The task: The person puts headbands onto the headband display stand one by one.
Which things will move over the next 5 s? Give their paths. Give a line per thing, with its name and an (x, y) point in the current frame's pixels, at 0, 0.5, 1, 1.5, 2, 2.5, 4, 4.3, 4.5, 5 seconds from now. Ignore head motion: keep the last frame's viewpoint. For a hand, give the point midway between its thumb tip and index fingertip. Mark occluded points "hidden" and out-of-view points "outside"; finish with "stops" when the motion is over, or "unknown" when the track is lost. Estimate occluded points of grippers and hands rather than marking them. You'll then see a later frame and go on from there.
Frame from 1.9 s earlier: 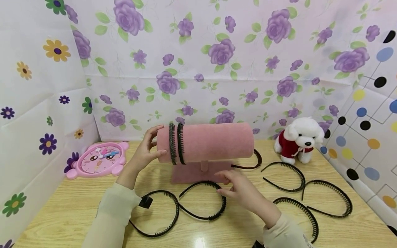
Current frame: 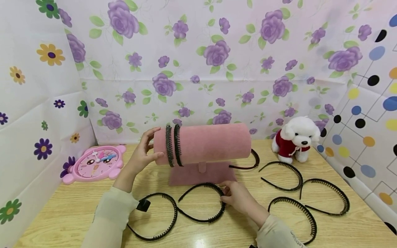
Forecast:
black ridged headband: (202, 203) (203, 203) (204, 202) (208, 202) (218, 198) (231, 191) (270, 169) (272, 160) (268, 152) (262, 141)
right hand: (217, 190) (218, 190) (219, 188) (219, 184) (224, 179) (234, 174) (266, 153) (266, 144) (263, 138) (256, 128)

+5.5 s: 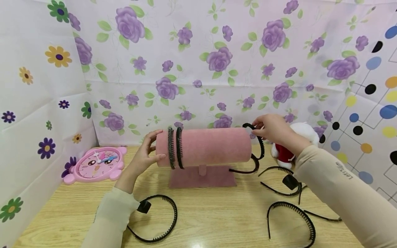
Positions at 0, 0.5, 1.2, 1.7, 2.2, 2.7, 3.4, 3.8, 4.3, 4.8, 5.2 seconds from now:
black ridged headband: (256, 140) (253, 141) (250, 142) (250, 142) (249, 143) (249, 143) (244, 144) (243, 144) (244, 144) (242, 144) (238, 145)
right hand: (248, 129) (244, 130) (240, 131) (241, 132) (241, 131) (239, 130) (234, 130) (235, 127) (235, 136) (234, 139) (231, 138)

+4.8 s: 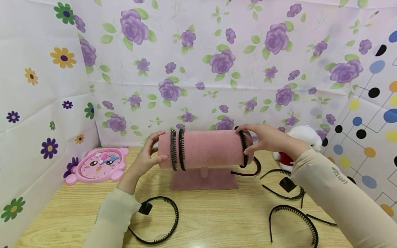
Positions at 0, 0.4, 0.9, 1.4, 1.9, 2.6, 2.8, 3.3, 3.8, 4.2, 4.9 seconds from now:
black ridged headband: (244, 147) (241, 148) (234, 149) (227, 149) (223, 150) (217, 150) (215, 150) (210, 151) (205, 151) (200, 151) (193, 151)
right hand: (236, 141) (233, 141) (227, 140) (221, 140) (216, 139) (211, 138) (209, 138) (204, 137) (200, 137) (195, 137) (188, 138)

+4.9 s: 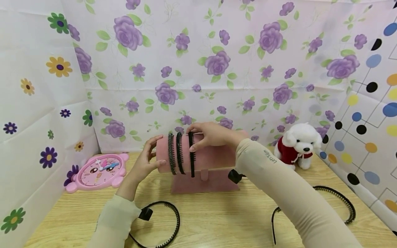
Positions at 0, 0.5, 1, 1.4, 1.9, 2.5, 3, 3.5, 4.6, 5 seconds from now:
black toothed headband: (277, 223) (277, 223) (277, 223) (277, 223) (277, 223) (277, 223) (277, 223) (277, 223) (293, 230) (292, 230)
right hand: (186, 141) (182, 141) (183, 139) (195, 138) (218, 139) (251, 160) (272, 178) (279, 191) (286, 208) (289, 210)

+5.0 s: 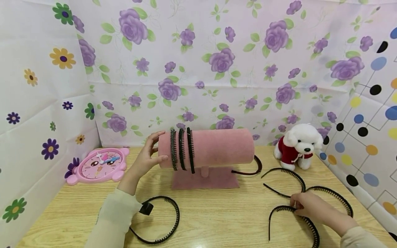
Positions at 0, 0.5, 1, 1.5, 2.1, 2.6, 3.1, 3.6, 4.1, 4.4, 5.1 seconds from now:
black toothed headband: (294, 227) (292, 226) (288, 223) (292, 221) (300, 202) (294, 180) (283, 160) (272, 146) (263, 142) (261, 142) (255, 145)
right hand: (287, 209) (288, 206) (287, 202) (287, 196) (287, 177) (282, 160) (270, 142) (259, 132) (251, 129) (247, 131) (242, 132)

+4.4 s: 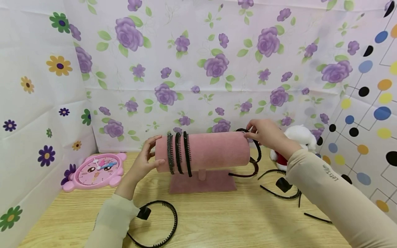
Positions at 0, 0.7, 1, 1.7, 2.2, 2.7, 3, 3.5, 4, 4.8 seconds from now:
black toothed headband: (252, 145) (248, 147) (242, 148) (237, 149) (237, 149) (237, 149) (236, 150) (231, 151) (226, 151) (218, 152)
right hand: (242, 134) (238, 135) (233, 135) (232, 135) (233, 140) (230, 146) (229, 145) (225, 145) (219, 144) (211, 142)

